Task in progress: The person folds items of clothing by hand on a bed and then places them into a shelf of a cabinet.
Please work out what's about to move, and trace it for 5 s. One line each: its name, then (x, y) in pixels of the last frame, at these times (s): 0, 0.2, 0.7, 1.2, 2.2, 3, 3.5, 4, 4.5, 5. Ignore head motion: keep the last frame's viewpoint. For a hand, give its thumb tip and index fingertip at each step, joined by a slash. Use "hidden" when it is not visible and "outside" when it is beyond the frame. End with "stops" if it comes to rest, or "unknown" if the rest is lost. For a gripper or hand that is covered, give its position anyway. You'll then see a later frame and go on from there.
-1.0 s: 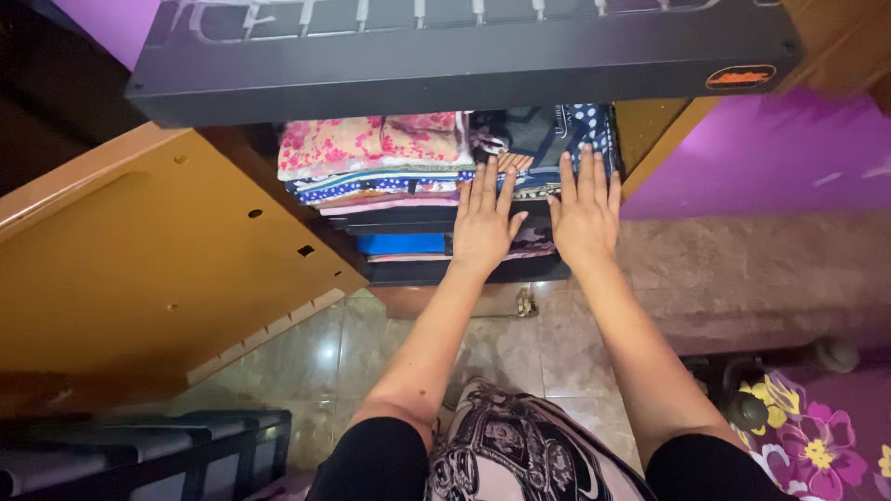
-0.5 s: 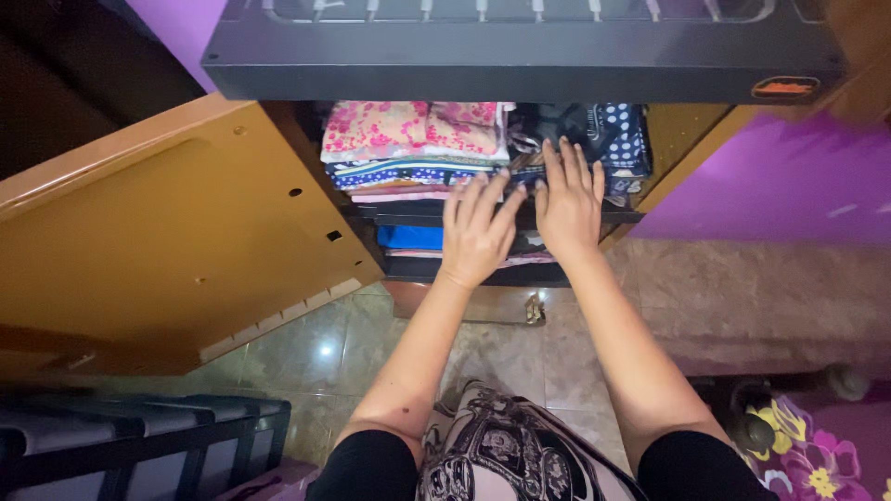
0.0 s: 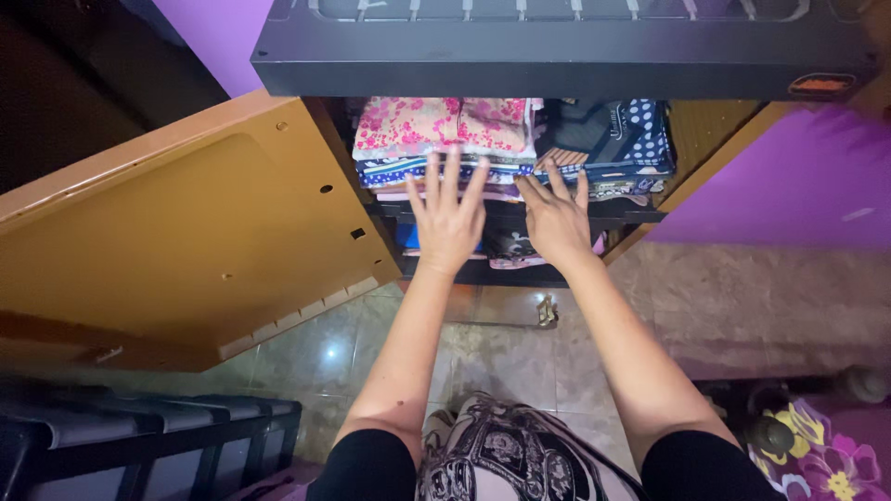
left hand: (476, 197)/(483, 159) (457, 185)/(454, 149) (417, 163)/(388, 133) (397, 155)/(384, 138) (378, 159)/(371, 134) (423, 174)/(398, 132) (439, 175)/(424, 137) (430, 197)/(413, 158) (363, 245)/(323, 210) (172, 217)/(34, 186)
right hand: (532, 209)/(520, 178) (528, 217)/(515, 179) (473, 164)/(479, 119) (468, 136)/(459, 93) (457, 151)/(449, 104) (458, 166)/(462, 105) (475, 166)/(457, 127) (473, 183)/(523, 121) (405, 266)/(387, 230) (347, 323)/(329, 299)

